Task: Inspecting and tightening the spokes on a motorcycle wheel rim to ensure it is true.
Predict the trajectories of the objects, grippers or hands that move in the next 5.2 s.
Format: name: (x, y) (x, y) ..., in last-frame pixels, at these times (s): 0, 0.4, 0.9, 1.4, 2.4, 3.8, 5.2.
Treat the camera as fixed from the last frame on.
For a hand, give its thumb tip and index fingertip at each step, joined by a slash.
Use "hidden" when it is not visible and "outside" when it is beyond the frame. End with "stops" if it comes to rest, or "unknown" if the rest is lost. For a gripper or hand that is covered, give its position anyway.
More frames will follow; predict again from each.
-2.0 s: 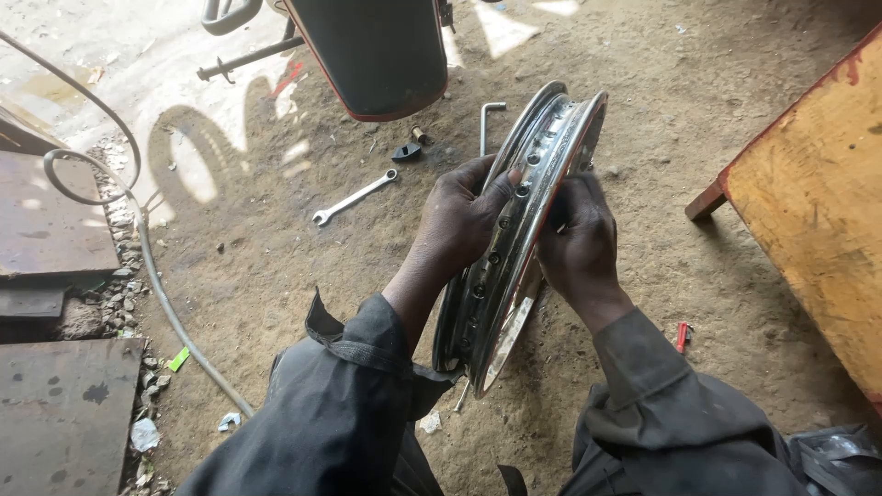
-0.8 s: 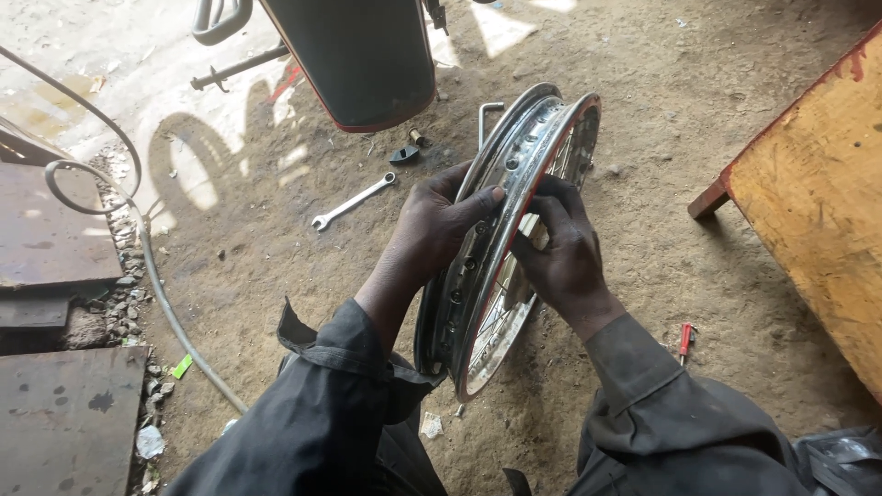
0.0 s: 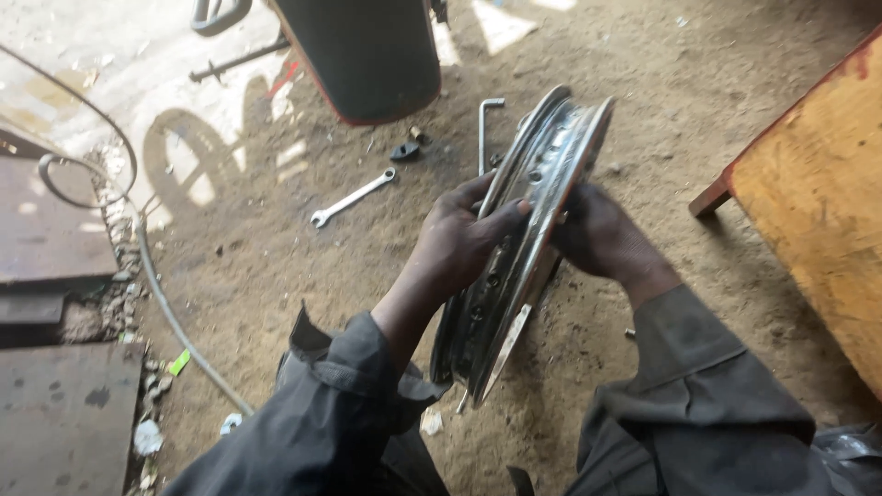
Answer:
chrome spoked motorcycle wheel: (518, 248) (512, 249) (511, 268) (506, 264) (496, 260) (489, 252) (497, 259)
left hand: (549, 195)/(523, 166) (524, 195)/(503, 165) (509, 237)/(496, 192) (516, 219)/(511, 167) (503, 204)/(495, 153) (488, 194)/(484, 148) (500, 220)/(493, 212)
right hand: (530, 226)/(522, 210) (506, 217)/(520, 207) (547, 217)/(534, 197) (534, 199)/(528, 188) (503, 222)/(503, 216) (498, 204)/(483, 196) (483, 215)/(482, 184)

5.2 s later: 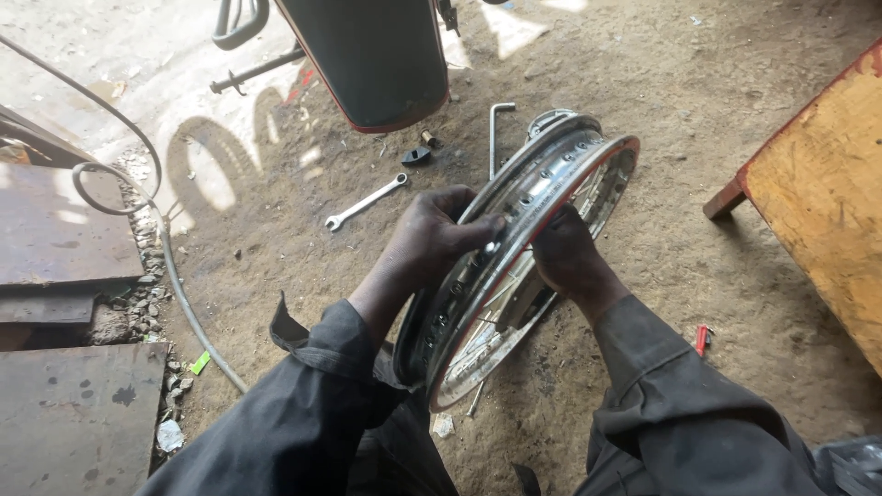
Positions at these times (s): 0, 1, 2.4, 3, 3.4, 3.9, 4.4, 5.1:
chrome spoked motorcycle wheel: (510, 262) (508, 273) (516, 270) (512, 277) (514, 281) (504, 281) (505, 281) (508, 286)
left hand: (513, 223)/(505, 216) (512, 230)/(505, 211) (517, 222)/(502, 189) (501, 242)/(491, 202) (508, 220)/(500, 188) (503, 222)/(506, 177) (509, 200)/(500, 164) (520, 203)/(503, 170)
right hand: (496, 219)/(495, 188) (508, 220)/(520, 205) (523, 243)/(510, 225) (515, 242)/(514, 230) (515, 249)/(511, 223) (548, 227)/(529, 225) (523, 215)/(510, 224) (539, 211)/(526, 207)

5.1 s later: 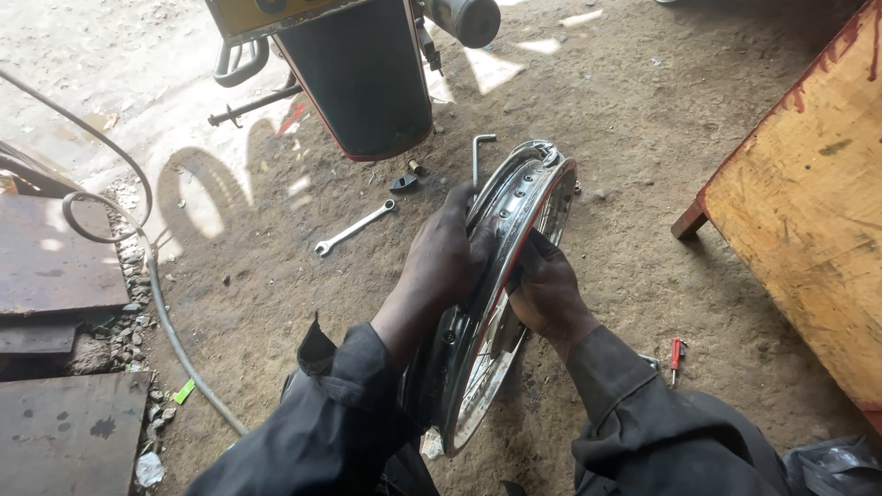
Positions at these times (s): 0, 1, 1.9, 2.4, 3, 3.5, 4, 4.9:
left hand: (495, 221)/(480, 192) (507, 217)/(494, 211) (498, 226)/(498, 219) (511, 235)/(504, 221) (508, 204)/(505, 210) (528, 221)/(513, 211) (523, 228)/(511, 210) (515, 213)/(501, 206)
right hand: (515, 229)/(503, 226) (484, 259)/(480, 234) (494, 264)/(490, 248) (492, 277)/(496, 252) (502, 267)/(500, 249) (504, 241)/(491, 235) (513, 286)/(503, 264) (497, 259)/(487, 245)

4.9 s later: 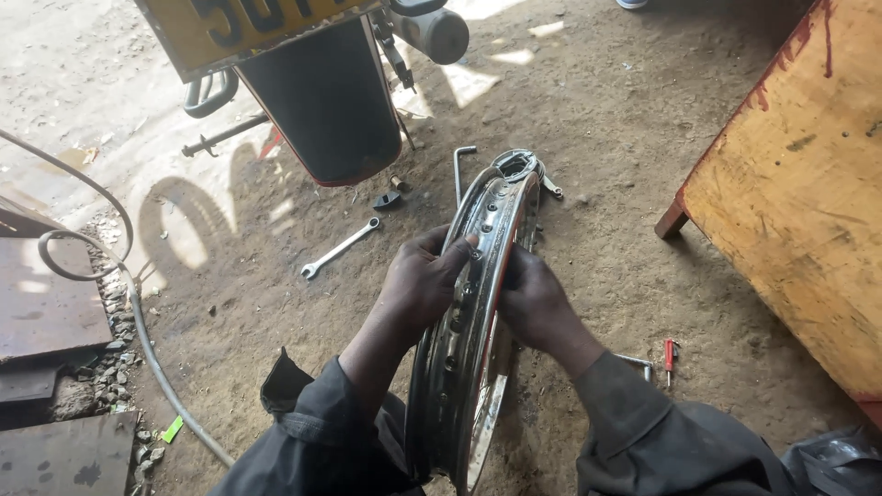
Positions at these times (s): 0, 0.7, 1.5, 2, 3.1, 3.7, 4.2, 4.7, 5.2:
chrome spoked motorcycle wheel: (471, 328) (476, 330) (475, 335) (477, 346) (514, 285) (523, 278) (520, 279) (512, 285) (507, 285)
left hand: (491, 232)/(479, 225) (494, 246)/(479, 227) (496, 260)/(486, 236) (497, 268)/(498, 261) (539, 224)/(529, 194) (544, 211)/(539, 190) (533, 204)/(534, 189) (532, 224)/(530, 197) (523, 226)/(518, 207)
right hand: (477, 279)/(467, 265) (489, 284)/(480, 268) (494, 295)/(482, 277) (466, 303)/(464, 288) (532, 247)/(532, 236) (543, 242)/(550, 229) (542, 231)/(549, 230) (535, 237)/(530, 227) (525, 227)/(518, 223)

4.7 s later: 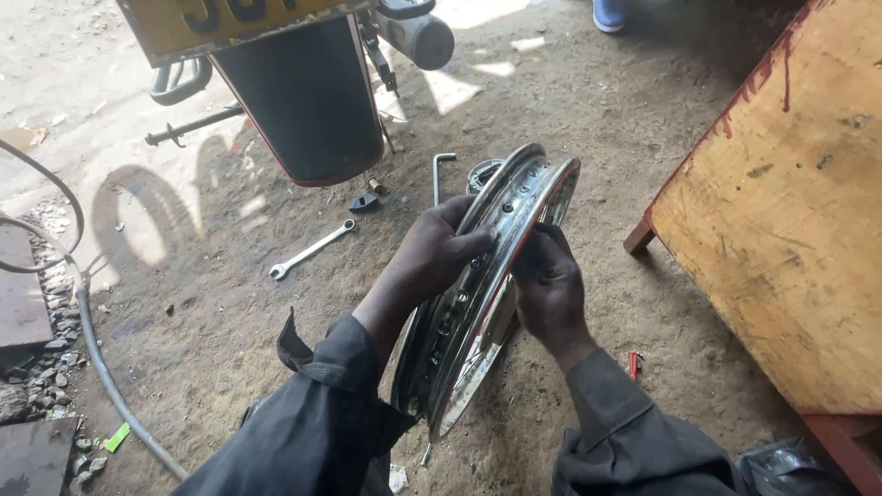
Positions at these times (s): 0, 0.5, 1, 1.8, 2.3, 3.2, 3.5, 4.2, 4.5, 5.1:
chrome spoked motorcycle wheel: (481, 292) (476, 292) (491, 299) (478, 306) (464, 320) (457, 321) (465, 302) (454, 326) (445, 325) (443, 334)
small metal spoke wrench: hidden hidden hidden hidden (535, 280) (482, 294) hidden hidden hidden hidden
left hand: (503, 232)/(501, 205) (494, 234)/(489, 215) (506, 228)/(500, 211) (493, 234)/(491, 209) (476, 235)/(473, 225) (454, 253)/(445, 271) (464, 240)/(464, 267) (485, 231)/(471, 239) (474, 232)/(462, 237) (455, 272)/(461, 264)
right hand: (505, 245)/(500, 236) (496, 235)/(489, 231) (501, 236)/(529, 239) (527, 241)/(516, 233) (551, 277)/(531, 273) (470, 304)/(479, 284) (471, 324)/(468, 316) (492, 292)/(481, 271) (478, 296)/(471, 269) (465, 313)/(455, 289)

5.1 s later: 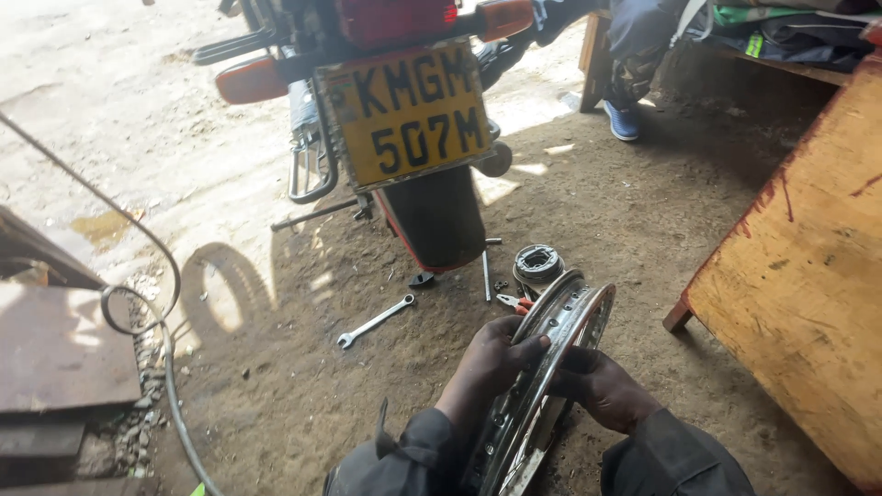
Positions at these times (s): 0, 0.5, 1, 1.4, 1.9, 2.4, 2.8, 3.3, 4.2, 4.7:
chrome spoked motorcycle wheel: (535, 393) (553, 376) (548, 400) (555, 398) (552, 401) (548, 397) (543, 395) (545, 389) (541, 395) (539, 401)
left hand: (550, 339)/(549, 333) (555, 336)/(547, 331) (596, 369)/(573, 324) (594, 361)/(568, 320) (591, 362)/(568, 319) (588, 363)/(563, 315) (583, 355)/(560, 312) (576, 381)/(555, 328) (561, 310)/(543, 281) (568, 330)/(553, 298)
right hand: (550, 376)/(537, 356) (578, 380)/(571, 370) (568, 354)/(553, 350) (572, 348)/(566, 337) (568, 343)/(562, 316) (562, 348)/(555, 329) (590, 345)/(584, 337) (578, 327)/(564, 312) (579, 333)/(567, 323) (566, 351)/(556, 340)

